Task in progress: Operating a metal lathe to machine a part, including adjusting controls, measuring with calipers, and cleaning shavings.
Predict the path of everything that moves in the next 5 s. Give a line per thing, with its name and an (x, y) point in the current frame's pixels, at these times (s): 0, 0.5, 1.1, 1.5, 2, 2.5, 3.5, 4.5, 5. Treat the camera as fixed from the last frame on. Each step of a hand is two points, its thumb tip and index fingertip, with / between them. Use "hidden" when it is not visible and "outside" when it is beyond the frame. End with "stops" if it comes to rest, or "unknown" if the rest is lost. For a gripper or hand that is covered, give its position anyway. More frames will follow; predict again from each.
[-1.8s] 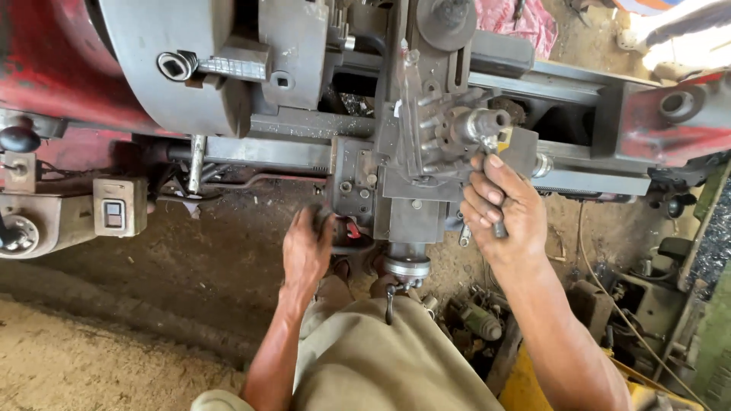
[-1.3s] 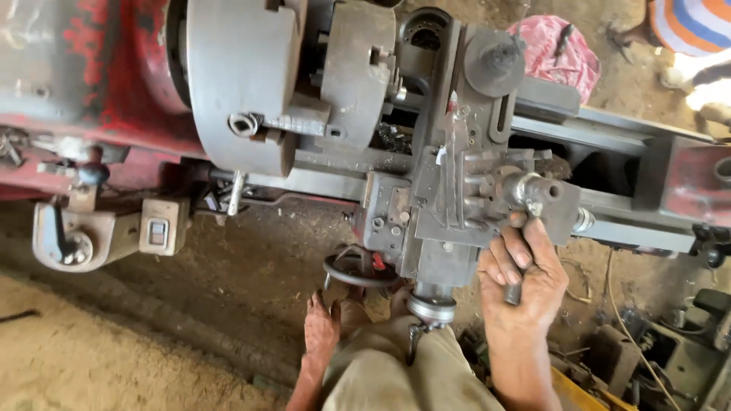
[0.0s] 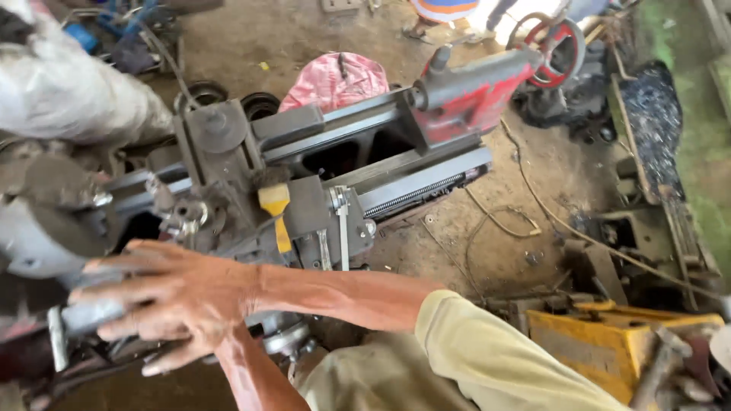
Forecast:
red-spoked carriage handwheel: hidden hidden (235, 350) (244, 339) (229, 343) (240, 341) (221, 346) stops
lathe carriage: (260, 237) (260, 237) (260, 237) (260, 237) (252, 270) (271, 269) (239, 276) stops
left hand: (174, 220)/(174, 172) (98, 143)/(107, 115) (201, 385)/(175, 392) (247, 369)/(217, 369) (270, 348)/(272, 345) (268, 346)/(267, 343) outside outside outside
right hand: (148, 375)/(102, 334) (49, 329)/(86, 317) (294, 402)/(315, 391) (273, 381)/(293, 392) (272, 367)/(289, 366) (286, 366)/(298, 376) (355, 340)/(367, 340) (337, 330)/(349, 329) (356, 299)/(362, 302)

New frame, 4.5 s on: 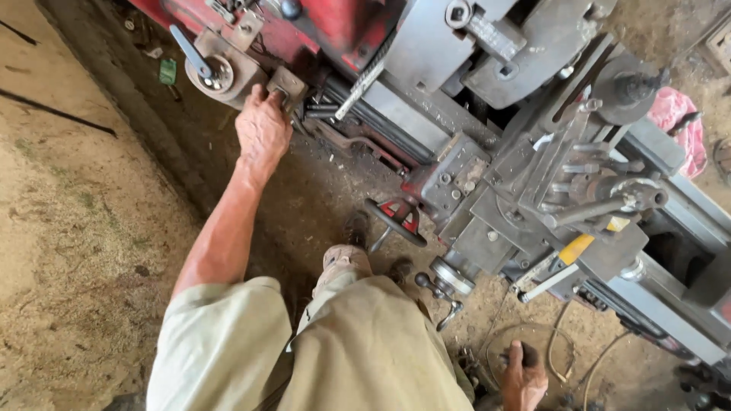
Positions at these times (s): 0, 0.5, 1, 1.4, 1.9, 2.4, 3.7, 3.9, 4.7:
long flat metal file: hidden hidden hidden (567, 135) (539, 127) (533, 126) (534, 140) (544, 130) (544, 122)
left hand: (275, 105)/(270, 87) outside outside (486, 224)/(472, 194) (485, 218)/(468, 193) (477, 222)/(457, 200) (479, 211)/(464, 200) (480, 209)/(468, 197) (483, 207)/(489, 201)
right hand: (519, 340)/(514, 342) (563, 346)/(555, 347) outside (678, 54)/(659, 50) (590, 66)/(592, 64) (585, 64)/(591, 70) (587, 65)/(596, 74) (604, 58)/(606, 61) (594, 48)/(604, 58)

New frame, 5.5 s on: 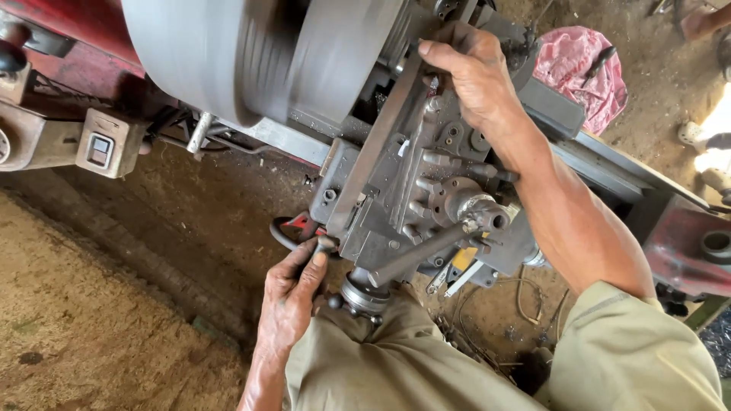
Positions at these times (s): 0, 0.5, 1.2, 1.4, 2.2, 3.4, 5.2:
long flat metal file: (373, 143) (372, 135) (380, 126) (383, 116) (421, 124) (390, 99) hidden
left hand: (321, 253)/(337, 243) (320, 247)/(337, 240) (332, 232)/(349, 227) (335, 223)/(352, 217) (354, 226)/(369, 208) (346, 197)/(362, 197) outside
right hand: (420, 51)/(434, 56) (415, 44)/(434, 51) (424, 24)/(436, 28) (429, 17)/(437, 13) (484, 5)/outside outside (353, 355)/(379, 332)

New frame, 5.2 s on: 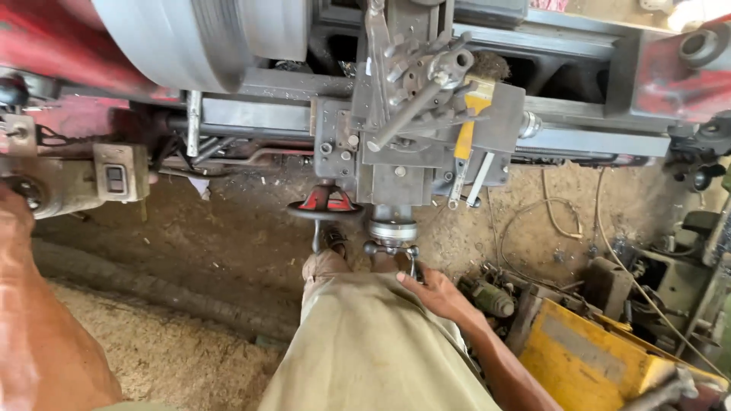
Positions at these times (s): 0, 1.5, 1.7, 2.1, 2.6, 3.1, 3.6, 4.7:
red-spoked carriage handwheel: (326, 208) (313, 214) (312, 205) (303, 206) (302, 206) (303, 207) (303, 208) (323, 208)
cross-slide crank with silver dial: (392, 241) (380, 241) (378, 237) (368, 228) (367, 231) (372, 242) (369, 237) (369, 237)
lathe carriage: (400, 158) (387, 172) (384, 163) (379, 165) (376, 167) (377, 165) (378, 157) (378, 157)
steel vernier caliper: (481, 179) (481, 179) (481, 179) (481, 179) (481, 179) (481, 179) (481, 179) (517, 150)
left hand: (0, 186)/outside (346, 233)/(349, 220) (326, 235)/(329, 241) (293, 218)/(293, 209) (346, 227)/(343, 225) (291, 231)/(275, 223) (296, 231)/(287, 232) (417, 205)/(410, 207)
right hand: (400, 274)/(419, 257) (351, 257)/(349, 269) (386, 261)/(387, 261) (377, 252)/(375, 260) (335, 257)/(345, 271) (349, 249)/(352, 260) (391, 256)/(398, 257) (540, 106)/(535, 107)

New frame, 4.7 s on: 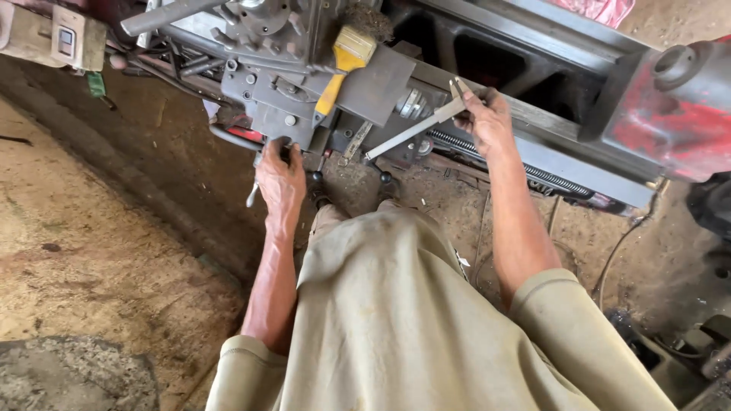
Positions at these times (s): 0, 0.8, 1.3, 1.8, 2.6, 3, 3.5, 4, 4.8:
steel vernier caliper: (420, 126) (412, 185) (401, 182) (424, 192) (438, 180) (426, 167) (360, 111) outside outside
small metal ring: (284, 152) (323, 161) (362, 171) (386, 176) hidden hidden hidden hidden hidden
left hand: (292, 144)/(288, 144) (354, 171)/(363, 173) (375, 176)/(374, 172) (397, 181)/(391, 173) (396, 166)/(395, 172) (382, 158)/(380, 163) (290, 123)/(292, 127) (178, 122)/(183, 129) (193, 118)/(204, 131)
right hand: (462, 89)/(467, 92) (460, 185)/(495, 162) (424, 203)/(419, 204) (441, 210)/(447, 230) (463, 206)/(462, 206) (450, 190)/(446, 187) (392, 116)/(397, 121) outside outside

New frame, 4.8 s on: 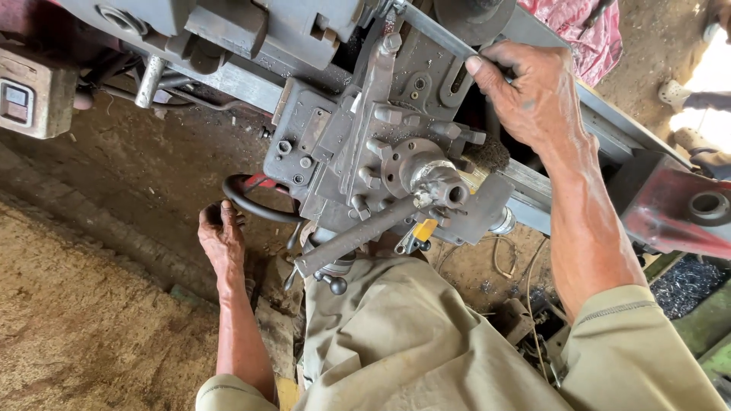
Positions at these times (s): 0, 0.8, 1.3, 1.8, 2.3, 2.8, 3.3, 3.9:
red-spoked carriage handwheel: (263, 198) (261, 199) (263, 199) (263, 199) (263, 199) (262, 200) (257, 201) (298, 304)
lathe carriage: (363, 192) (366, 192) (367, 182) (367, 182) (367, 182) (367, 182) (360, 187) (389, 263)
steel vernier caliper: (445, 40) (443, 36) (496, 90) (551, 145) (503, 98) (452, 44) (481, 46) (532, 258)
small metal ring: hidden hidden hidden (377, 274) (343, 229) hidden hidden (418, 310)
left hand: (226, 203)/(229, 208) (237, 185)/(220, 185) (357, 224)/(334, 217) (382, 284)/(373, 268) (351, 235)/(334, 223) (254, 202)/(219, 202) (270, 209)/(243, 197) (426, 326)/(419, 299)
right hand: (471, 58)/(483, 81) (466, 55)/(477, 72) (465, 56)/(478, 65) (568, 173)/(565, 172) (526, 129)/(526, 117) (475, 65)/(482, 69) (495, 65)/(500, 74) (552, 287)/(536, 286)

